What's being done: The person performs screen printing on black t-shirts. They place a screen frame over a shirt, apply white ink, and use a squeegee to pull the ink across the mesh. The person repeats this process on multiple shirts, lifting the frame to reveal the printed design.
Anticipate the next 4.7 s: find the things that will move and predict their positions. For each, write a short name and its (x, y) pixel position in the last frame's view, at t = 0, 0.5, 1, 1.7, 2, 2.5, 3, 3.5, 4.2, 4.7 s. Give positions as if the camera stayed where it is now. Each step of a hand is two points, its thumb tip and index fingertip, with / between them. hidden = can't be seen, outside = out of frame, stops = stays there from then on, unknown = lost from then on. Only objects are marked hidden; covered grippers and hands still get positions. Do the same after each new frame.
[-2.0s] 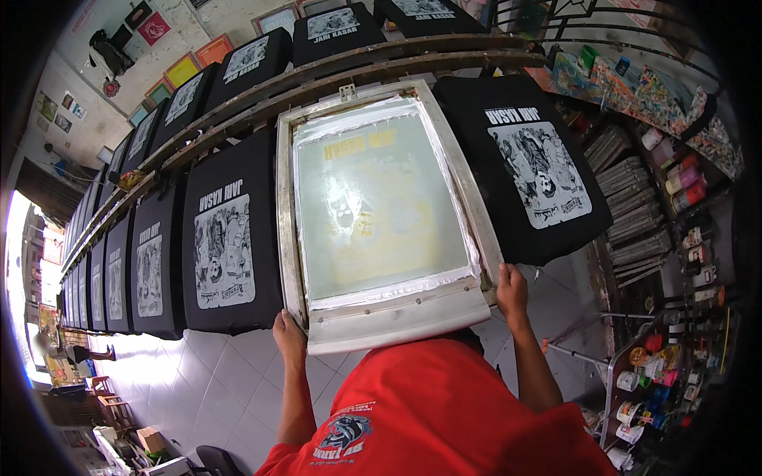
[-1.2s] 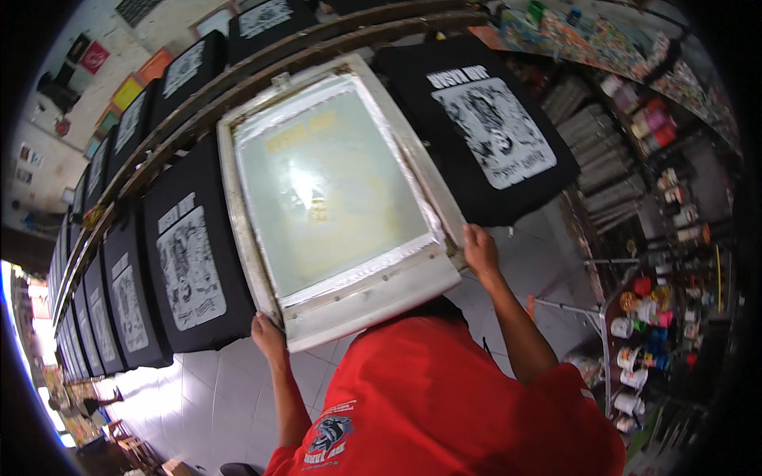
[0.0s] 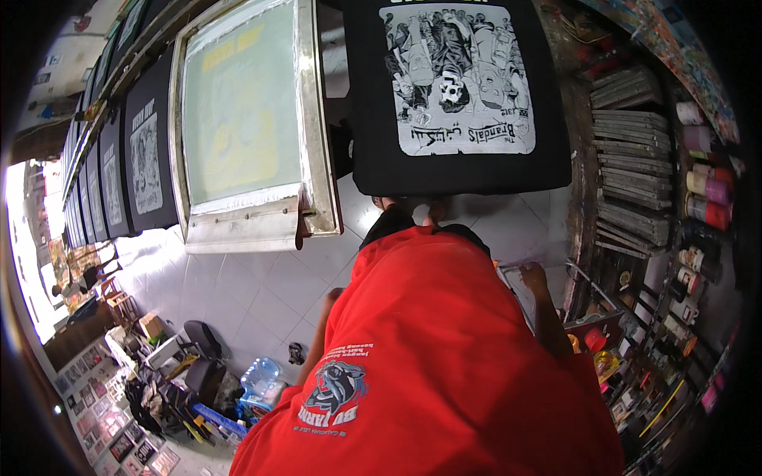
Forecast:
left hand: (335, 286)/(339, 286) (360, 291)/(369, 290) (355, 292)/(377, 292) (379, 252)/(365, 271) (405, 138)/(402, 161) (366, 257)/(366, 277) (384, 309)/(384, 318) (372, 259)/(376, 267) (453, 253)/(455, 260) (469, 254)/(472, 259)
right hand: (515, 264)/(518, 269) (492, 272)/(485, 265) (503, 265)/(499, 259) (511, 260)/(502, 258) (513, 264)/(508, 260) (509, 261)/(504, 257) (506, 262)/(509, 258) (494, 249)/(497, 249) (562, 210)/(564, 210) (557, 184)/(557, 184)

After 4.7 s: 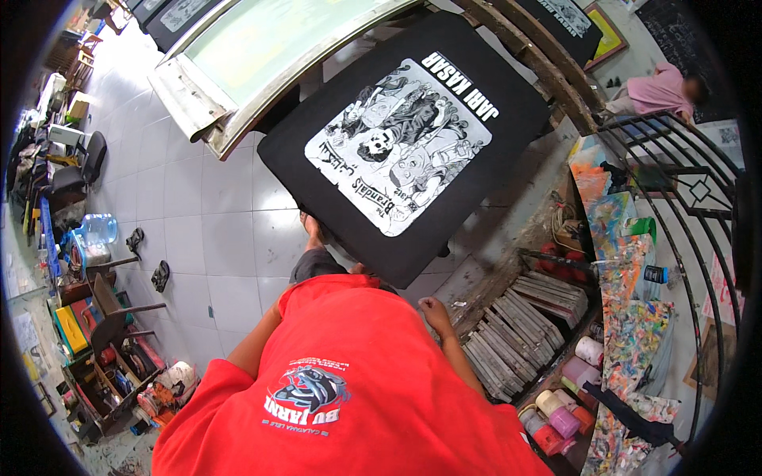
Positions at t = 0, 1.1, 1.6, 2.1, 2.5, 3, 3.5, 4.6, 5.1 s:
left hand: (303, 285)/(303, 292) (300, 286)/(300, 292) (293, 290)/(293, 295) (256, 261)/(259, 266) (195, 208)/(203, 215) (164, 149)/(173, 152) (158, 70)/(169, 69) (186, 52)/(194, 54) (184, 54)/(189, 57)
right hand: (418, 302)/(419, 303) (418, 314)/(417, 315) (414, 311)/(415, 313) (388, 298)/(393, 301) (318, 267)/(326, 268) (287, 227)/(295, 232) (275, 188)/(270, 178) (205, 149)/(215, 133) (208, 145)/(214, 125)

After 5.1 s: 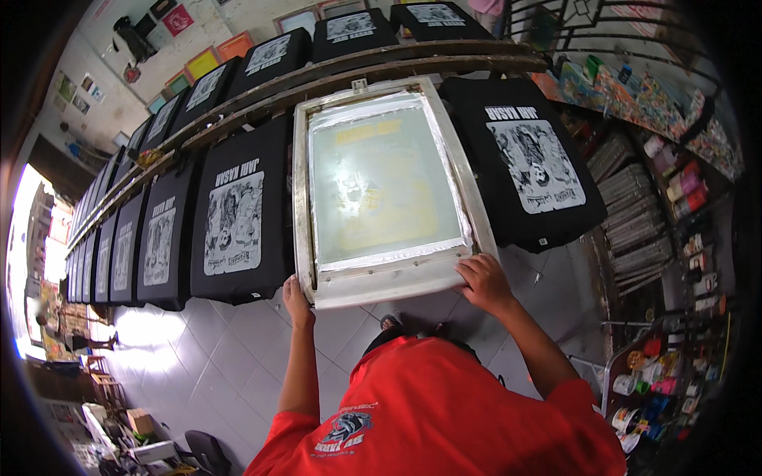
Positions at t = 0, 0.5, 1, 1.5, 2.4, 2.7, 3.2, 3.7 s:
metal squeegee: (391, 282) (390, 268) (385, 257) (390, 249) (364, 94) (368, 102) (370, 116) (389, 243)
left hand: (293, 276)/(300, 275) (301, 277)/(308, 276) (304, 286)/(296, 277) (331, 271)/(332, 254) (317, 111)/(319, 101) (322, 119)/(324, 111) (330, 131)/(326, 122) (328, 263)/(333, 248)
right hand: (462, 286)/(459, 266) (466, 266)/(464, 245) (466, 253)/(462, 235) (461, 243)/(457, 232) (413, 90)/(410, 83) (418, 97)/(413, 91) (422, 109)/(417, 105) (464, 235)/(448, 221)

